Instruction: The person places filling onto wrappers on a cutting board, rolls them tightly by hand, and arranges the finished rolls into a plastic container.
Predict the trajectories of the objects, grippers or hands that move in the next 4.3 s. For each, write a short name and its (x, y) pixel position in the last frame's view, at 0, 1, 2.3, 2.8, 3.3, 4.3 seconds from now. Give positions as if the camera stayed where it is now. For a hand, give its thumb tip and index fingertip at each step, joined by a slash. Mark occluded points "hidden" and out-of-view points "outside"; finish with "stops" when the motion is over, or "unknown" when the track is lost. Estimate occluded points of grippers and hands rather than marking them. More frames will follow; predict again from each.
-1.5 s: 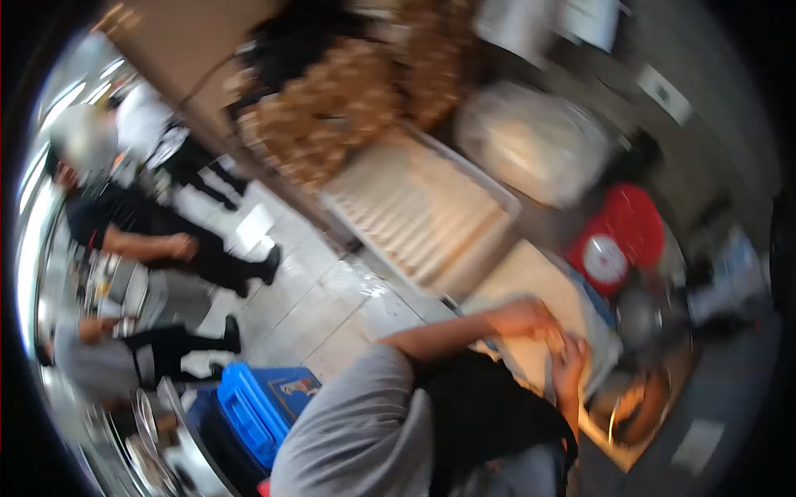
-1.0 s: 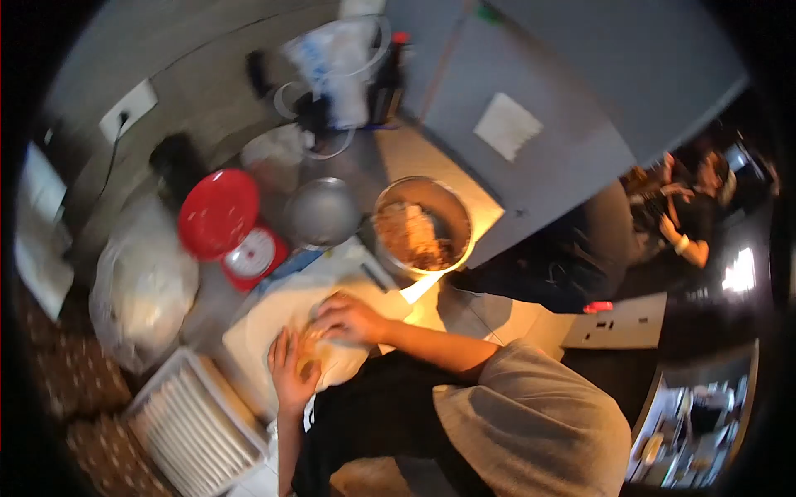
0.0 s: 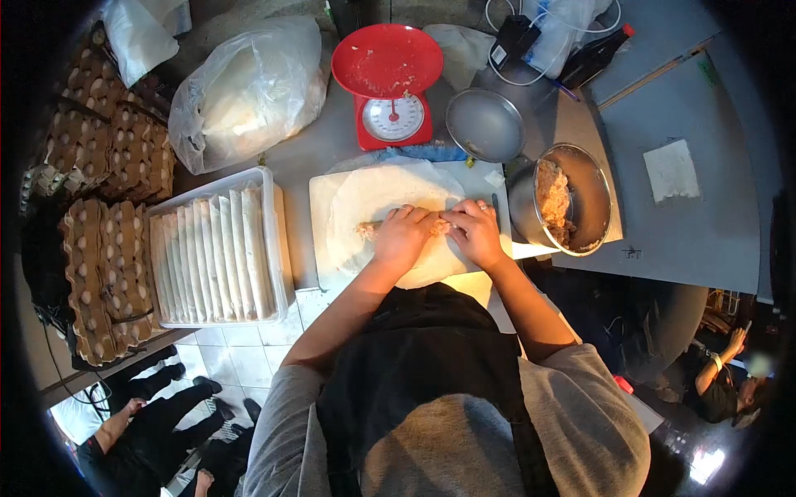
spring roll (wrapper with meat filling): (408, 227) (402, 232) (390, 232) (402, 229) (394, 229) (390, 229)
left hand: (429, 238)/(433, 214) (363, 250)/(362, 222) (378, 248)/(378, 226) (392, 246)/(396, 218) (368, 242)/(371, 224) (348, 246)/(346, 227)
right hand: (445, 239)/(443, 213) (466, 229)/(448, 207) (400, 237)/(395, 226) (420, 238)/(414, 221) (393, 237)/(392, 233) (401, 232)/(396, 222)

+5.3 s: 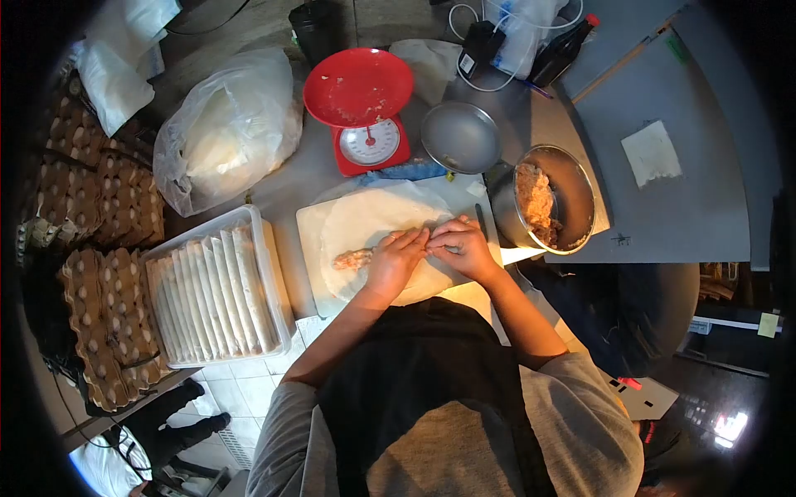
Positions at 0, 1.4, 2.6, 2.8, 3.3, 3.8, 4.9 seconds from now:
spring roll (wrapper with meat filling): (393, 250) (392, 252) (388, 253) (388, 253) (380, 239) (388, 242) (386, 257)
left hand: (426, 253)/(427, 234) (364, 275)/(361, 252) (372, 314)/(370, 300) (372, 311)/(372, 301) (380, 265)/(384, 249) (401, 264)/(400, 244) (362, 273)/(358, 257)
right hand: (436, 253)/(433, 242) (447, 251)/(440, 226) (430, 290)/(424, 272) (440, 297)/(430, 285) (426, 221)/(426, 208) (427, 255)/(416, 240) (394, 268)/(383, 255)

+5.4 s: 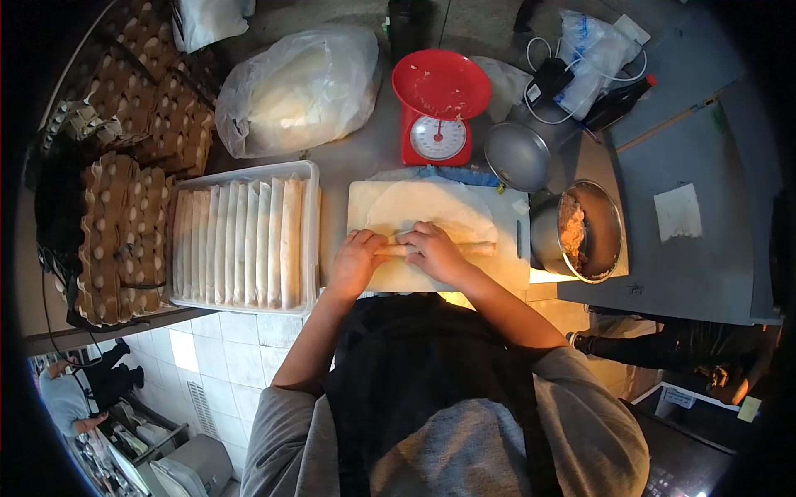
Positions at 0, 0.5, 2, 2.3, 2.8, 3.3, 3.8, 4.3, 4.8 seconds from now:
spring roll (wrapper with meat filling): (428, 247) (429, 246) (432, 249) (433, 251) (430, 249) (428, 251) (432, 250) (430, 241) (430, 222)
left hand: (385, 260)/(384, 242) (369, 231)/(374, 212) (441, 223)/(444, 211) (442, 214)/(444, 209) (439, 205)/(444, 206) (432, 248)/(442, 216) (411, 262)/(407, 249) (419, 281)/(423, 248) (422, 267)/(426, 228)
right hand: (409, 261)/(402, 243) (396, 261)/(394, 246) (440, 268)/(440, 249) (420, 268)/(420, 251) (398, 265)/(399, 250) (456, 271)/(458, 251) (469, 267)/(470, 250) (455, 288)/(451, 252) (445, 275)/(445, 232)

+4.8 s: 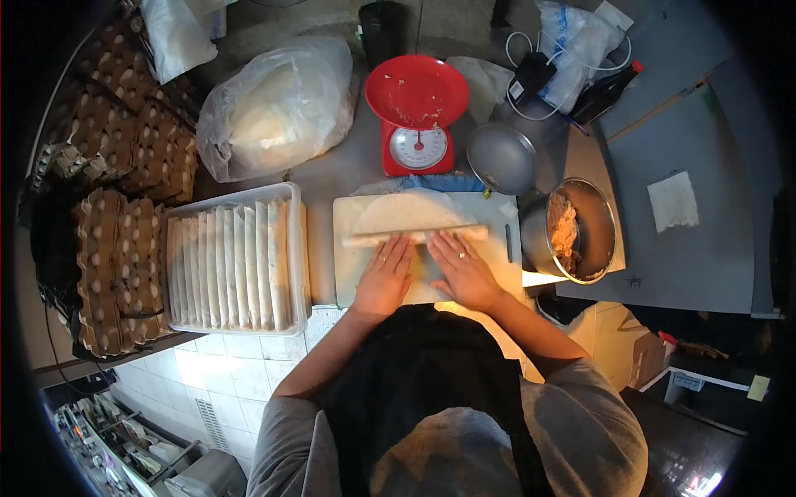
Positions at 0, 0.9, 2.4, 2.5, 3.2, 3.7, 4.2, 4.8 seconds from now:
spring roll (wrapper with meat filling): (415, 234) (422, 257) (422, 251) (421, 252) (418, 256) stops
left hand: (410, 280)/(411, 241) (407, 271)/(412, 258) (415, 265)/(414, 244) (413, 267)/(414, 246) (394, 272)/(394, 249) (389, 271)/(374, 243) stops
right hand: (434, 286)/(431, 243) (453, 266)/(441, 254) (485, 191)/(498, 173) (487, 191)/(498, 172) (403, 257)/(408, 227) (449, 214)/(460, 190) (391, 275)/(392, 245) (436, 259)/(445, 235)

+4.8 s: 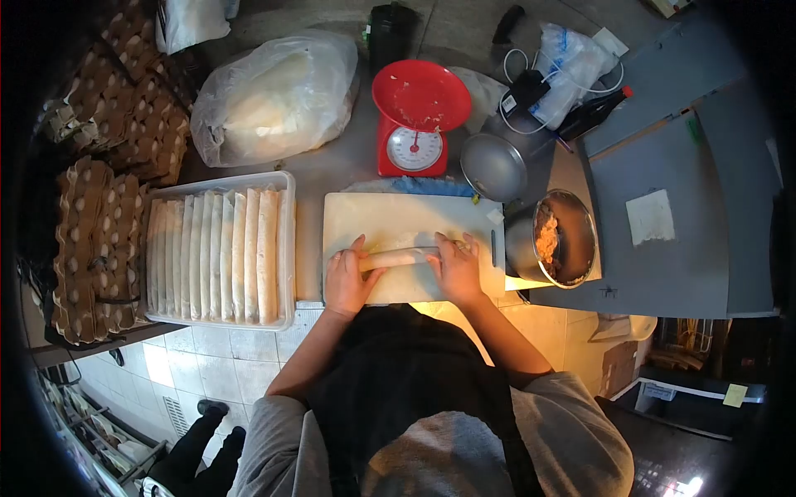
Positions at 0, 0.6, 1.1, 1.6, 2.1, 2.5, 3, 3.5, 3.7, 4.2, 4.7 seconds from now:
spring roll (wrapper with meat filling): (405, 256) (414, 255) (409, 242) (416, 257) (393, 229) (382, 218) (382, 225) (435, 241) (433, 256) (423, 248) (426, 248)
left hand: (383, 270)/(361, 238) (393, 272)/(395, 259) (395, 256)/(399, 235) (393, 266)/(399, 251) (388, 249)/(391, 231) (375, 252)/(371, 233) (389, 231)/(385, 218) (462, 239)/(436, 242) (464, 264)/(449, 256) (448, 250)/(438, 238) (462, 260)/(438, 257)
right hand: (425, 259)/(436, 236) (443, 265)/(438, 251) (427, 254)/(420, 234) (435, 262)/(435, 243) (409, 241)/(403, 221) (401, 231)/(394, 206) (395, 247)/(394, 227) (439, 305)/(440, 247) (444, 297)/(435, 256) (426, 284)/(427, 251) (447, 281)/(429, 244)

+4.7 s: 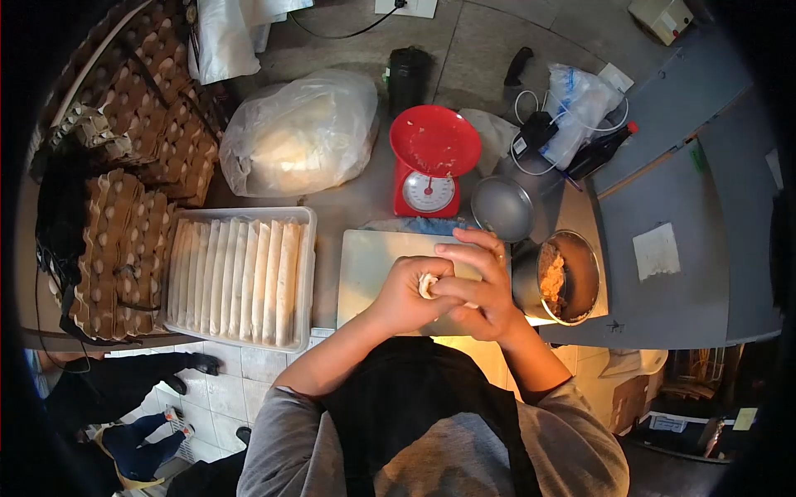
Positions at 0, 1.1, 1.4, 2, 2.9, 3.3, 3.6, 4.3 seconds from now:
spring roll (wrapper with meat filling): (430, 287) (435, 303) (420, 289) (400, 269) (426, 279) (430, 288) (428, 290) (422, 276)
left hand: (463, 298)/(442, 295) (469, 316)/(444, 315) (463, 314)/(447, 311) (387, 211)/(385, 216) (451, 287)/(435, 286) (450, 300)/(440, 294) (449, 301)/(433, 298) (450, 279)/(436, 283)
right hand: (447, 317)/(433, 283) (465, 342)/(445, 307) (432, 341)/(433, 309) (406, 296)/(404, 256) (441, 317)/(441, 283) (453, 318)/(440, 286) (443, 318)/(430, 288) (442, 335)/(431, 296)

